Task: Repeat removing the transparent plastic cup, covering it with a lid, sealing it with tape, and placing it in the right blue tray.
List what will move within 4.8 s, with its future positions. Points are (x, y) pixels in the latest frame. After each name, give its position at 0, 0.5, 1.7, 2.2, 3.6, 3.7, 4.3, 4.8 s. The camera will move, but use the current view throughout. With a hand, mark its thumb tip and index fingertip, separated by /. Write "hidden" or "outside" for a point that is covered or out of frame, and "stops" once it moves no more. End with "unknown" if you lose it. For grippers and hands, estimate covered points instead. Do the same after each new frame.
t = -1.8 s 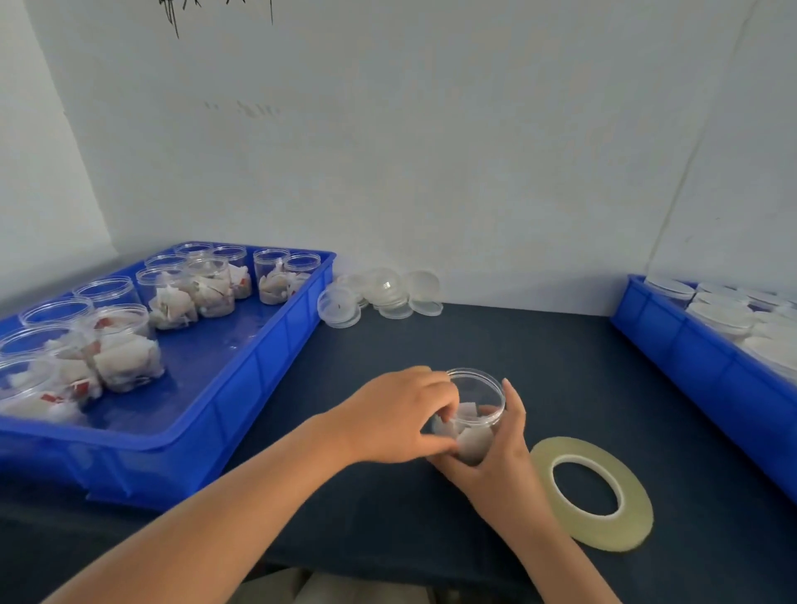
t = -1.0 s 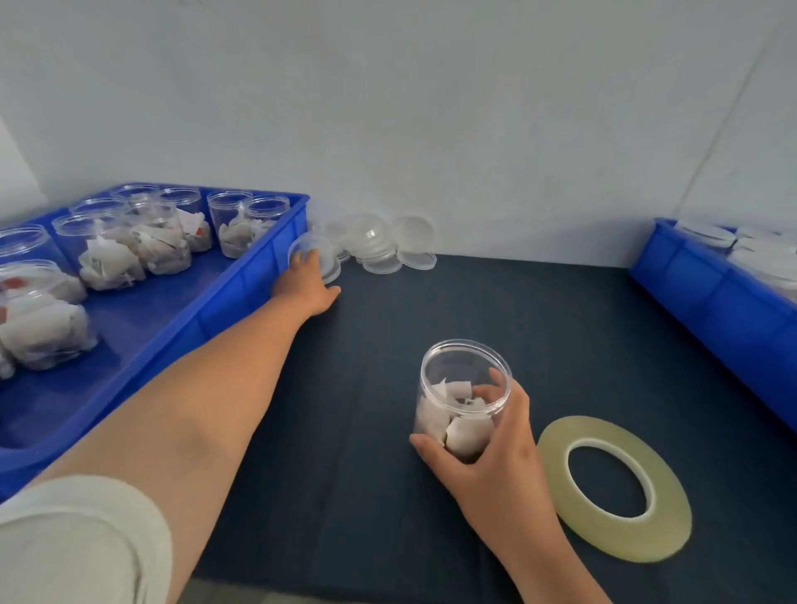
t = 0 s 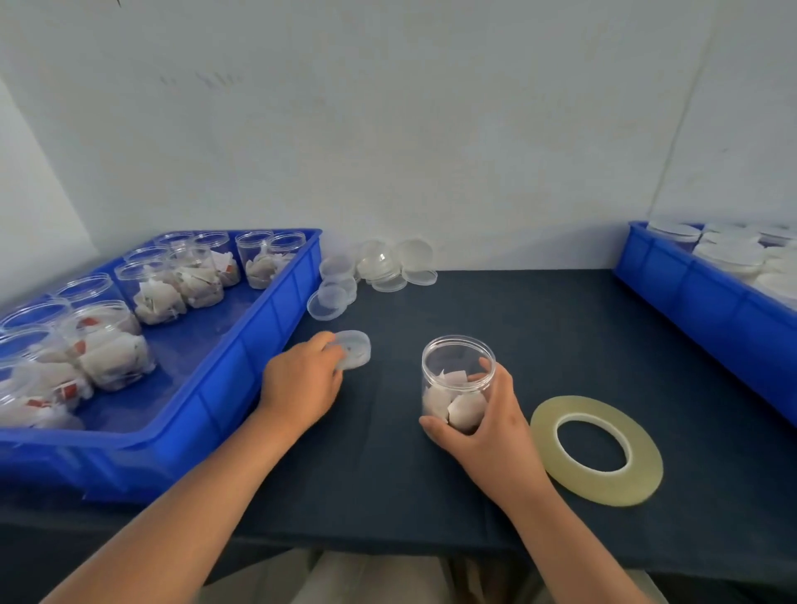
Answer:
clear plastic cup with tea bags: (456, 384) (457, 383) (455, 393) (457, 402) (470, 419) (470, 420) (461, 405) (455, 412)
translucent round plastic lid: (349, 349) (342, 339) (467, 354) (471, 366) (484, 382) (486, 383) (464, 374) (462, 375)
left hand: (334, 369)/(331, 362) (358, 347)/(338, 314) (495, 384)/(490, 338) (480, 398)/(493, 361) (534, 379)/(488, 381) (525, 385)/(486, 394) (507, 381)/(465, 341) (501, 394)/(473, 332)
right hand: (423, 424)/(476, 365) (421, 424)/(477, 365) (420, 425)/(466, 364) (419, 426)/(470, 362) (423, 429)/(437, 388) (424, 438)/(441, 394) (411, 440)/(439, 379) (417, 443)/(439, 381)

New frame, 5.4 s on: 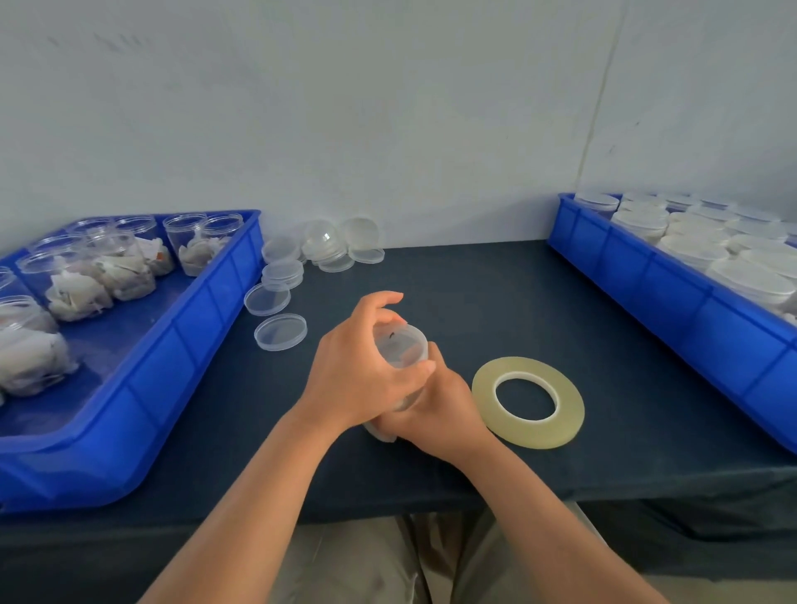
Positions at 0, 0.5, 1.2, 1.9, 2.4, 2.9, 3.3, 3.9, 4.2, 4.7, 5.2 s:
clear plastic cup with tea bags: (397, 385) (394, 389) (389, 365) (389, 365) (389, 365) (392, 380) (417, 416) (422, 419) (418, 417) (400, 418) (402, 432)
translucent round plastic lid: (398, 346) (395, 345) (389, 344) (389, 344) (389, 344) (390, 347) (420, 363) (427, 371) (420, 367) (409, 363) (416, 375)
yellowish roll of tape: (527, 401) (527, 401) (500, 380) (496, 390) (481, 376) (472, 378) (486, 396) (487, 403) (484, 408) (496, 402) (495, 398)
left hand: (431, 365)/(402, 298) (432, 368)/(416, 316) (469, 375)/(456, 349) (463, 370)/(457, 374) (438, 383)/(434, 388) (436, 379)/(349, 324) (417, 375)/(386, 316) (467, 402)/(411, 336) (448, 393)/(408, 340) (418, 385)/(408, 340) (416, 383)/(415, 367)
right hand: (368, 411)/(393, 361) (449, 426)/(476, 357) (493, 391)/(509, 408) (481, 395)/(484, 366) (472, 401)/(450, 387) (476, 393)/(459, 403) (474, 394)/(462, 413) (469, 397)/(457, 414) (463, 401)/(450, 400) (501, 398)/(489, 361) (485, 398)/(472, 363)

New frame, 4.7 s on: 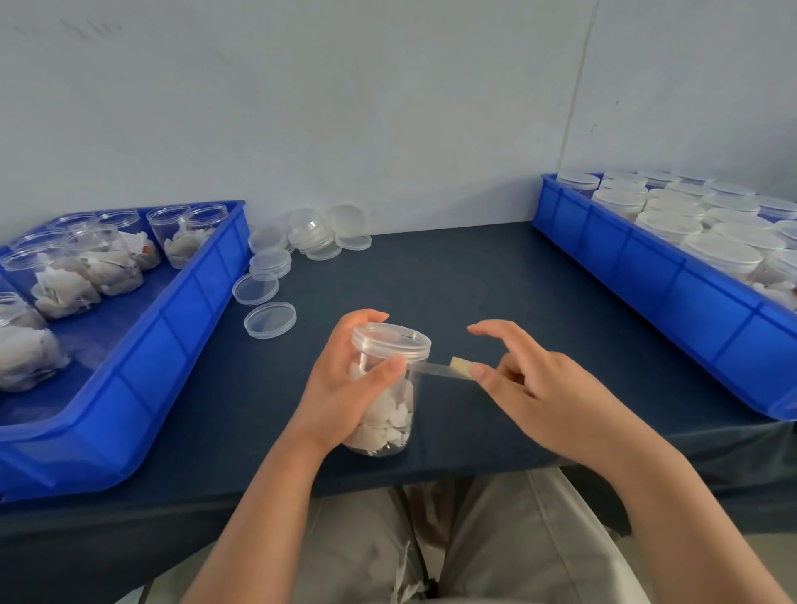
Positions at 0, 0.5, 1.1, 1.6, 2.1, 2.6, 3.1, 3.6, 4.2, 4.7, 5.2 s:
clear plastic cup with tea bags: (385, 392) (388, 407) (402, 406) (395, 393) (389, 399) (406, 387) (393, 378) (391, 391) (403, 397) (382, 393) (397, 407)
translucent round plastic lid: (391, 340) (400, 352) (415, 352) (397, 343) (396, 348) (414, 342) (394, 336) (404, 347) (413, 351) (389, 347) (412, 358)
yellowish roll of tape: (476, 374) (476, 371) (468, 373) (462, 375) (473, 373) (479, 366) (460, 376) (470, 371) (473, 366) (459, 379) (479, 376)
left hand: (401, 361)/(391, 320) (399, 359)/(401, 347) (387, 352)/(393, 324) (412, 348)/(382, 314) (374, 334)/(386, 319) (380, 344)/(394, 321) (415, 356)/(388, 321) (401, 339)/(413, 334) (423, 375)/(399, 314) (389, 358)/(379, 315) (400, 341)/(420, 338)
right hand: (479, 369)/(469, 336) (465, 371)/(454, 339) (464, 361)/(443, 341) (445, 378)/(431, 333) (460, 381)/(442, 339) (456, 376)/(441, 335) (447, 385)/(446, 329) (449, 383)/(439, 332) (439, 385)/(429, 341) (429, 400)/(428, 340) (445, 386)/(435, 335)

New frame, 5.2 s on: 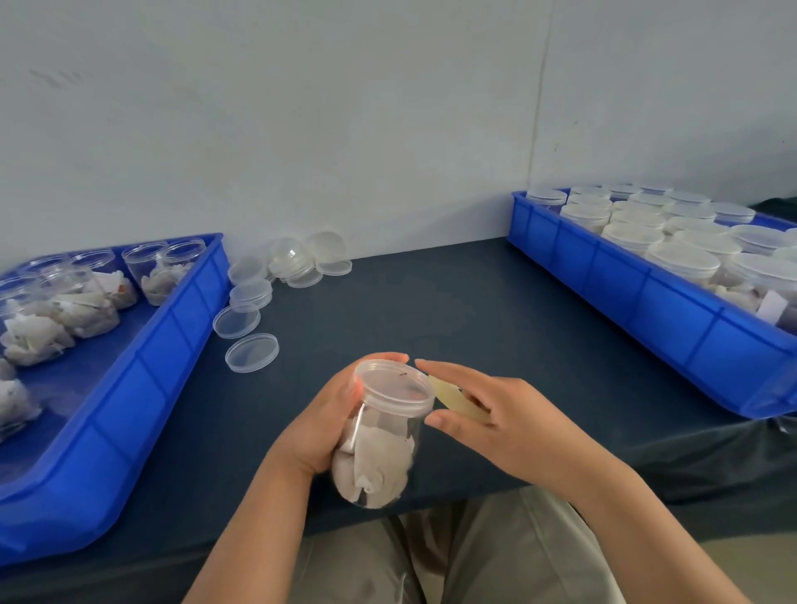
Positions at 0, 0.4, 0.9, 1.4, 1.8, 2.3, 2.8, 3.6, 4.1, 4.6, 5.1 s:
clear plastic cup with tea bags: (381, 436) (377, 422) (360, 421) (378, 426) (369, 421) (374, 429) (382, 428) (380, 432) (386, 424) (385, 444) (385, 417)
translucent round plastic lid: (394, 385) (386, 382) (372, 375) (388, 378) (375, 372) (381, 380) (392, 376) (384, 379) (391, 381) (388, 406) (381, 380)
yellowish roll of tape: (460, 400) (453, 398) (439, 397) (448, 393) (437, 403) (452, 385) (455, 391) (449, 398) (454, 392) (470, 383) (483, 375)
left hand: (381, 370)/(402, 363) (411, 404)/(374, 344) (373, 369)/(372, 341) (373, 375)/(372, 341) (397, 392)/(373, 359) (394, 388)/(377, 364) (412, 406)/(395, 364) (424, 404)/(382, 366) (429, 409)/(390, 369) (420, 433)/(381, 396) (409, 402)/(376, 369)
right hand: (426, 413)/(414, 362) (412, 415)/(406, 370) (421, 412)/(438, 386) (417, 409)/(407, 360) (431, 406)/(436, 394) (436, 406)/(417, 392) (435, 402)/(421, 401) (438, 394)/(427, 406) (442, 386)/(441, 406) (460, 362)/(448, 370) (449, 388)/(434, 374)

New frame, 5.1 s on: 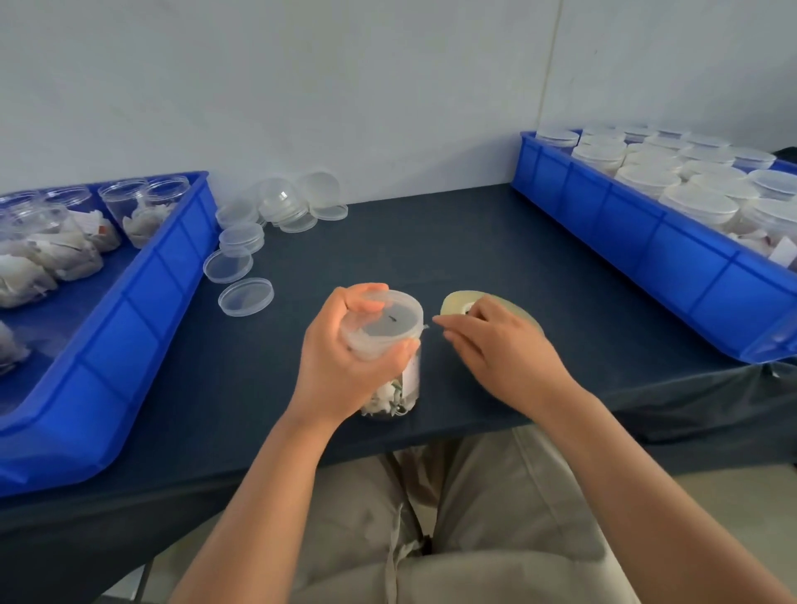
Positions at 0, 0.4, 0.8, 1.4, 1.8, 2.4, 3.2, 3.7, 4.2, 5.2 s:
clear plastic cup with tea bags: (387, 356) (384, 355) (398, 367) (397, 353) (398, 352) (417, 355) outside (763, 233) (758, 226) hidden
translucent round plastic lid: (384, 320) (382, 315) (395, 330) (395, 319) (394, 318) (413, 325) outside hidden hidden hidden
yellowish roll of tape: (486, 319) (483, 338) stops
left hand: (412, 342)/(379, 309) (410, 337)/(378, 305) (408, 330)/(393, 312) (404, 330)/(381, 283) (384, 327)/(377, 283) (373, 321)/(393, 289) (356, 317)/(382, 316) (379, 324)/(396, 325) (390, 322)/(394, 327) (349, 309)/(352, 353)
right hand: (451, 331)/(435, 318) (428, 363)/(433, 310) (415, 347)/(410, 296) (417, 341)/(406, 314) (416, 336)/(407, 313) (389, 387)/(389, 298) outside (740, 253)/(743, 208) (731, 248)/(763, 194) (361, 346)/(382, 384)

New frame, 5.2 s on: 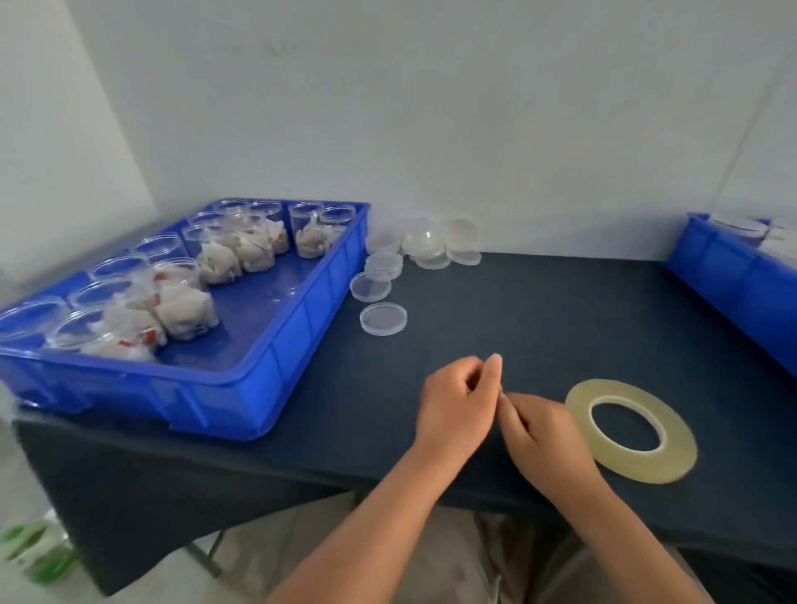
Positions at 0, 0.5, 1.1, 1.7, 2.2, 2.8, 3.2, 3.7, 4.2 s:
translucent round plastic lid: (384, 319) (384, 319) (384, 319) (384, 319) (384, 319) (384, 319) (433, 337) (422, 314) (486, 294)
clear plastic cup with tea bags: (183, 300) (183, 300) (214, 301) (380, 216) (392, 325) (486, 376) (503, 370) (498, 372) (494, 375)
clear plastic cup with tea bags: (132, 321) (151, 324) (166, 326) (328, 254) (340, 302) (344, 315) stops
left hand: (496, 358)/(488, 401) (254, 263)/(233, 255) (211, 280)/(195, 280) (373, 224)/(351, 222) (386, 337)/(374, 336) (438, 296)/(446, 291) (447, 346)/(433, 320) (444, 310)/(421, 319) (517, 273)/(471, 260)
right hand: (498, 397)/(511, 441) (480, 408)/(518, 441) (479, 409)/(516, 441) (480, 407)/(516, 442) (478, 406)/(519, 439) (462, 419)/(499, 361) (479, 408)/(519, 367) (474, 409)/(517, 363) (470, 409)/(511, 361)

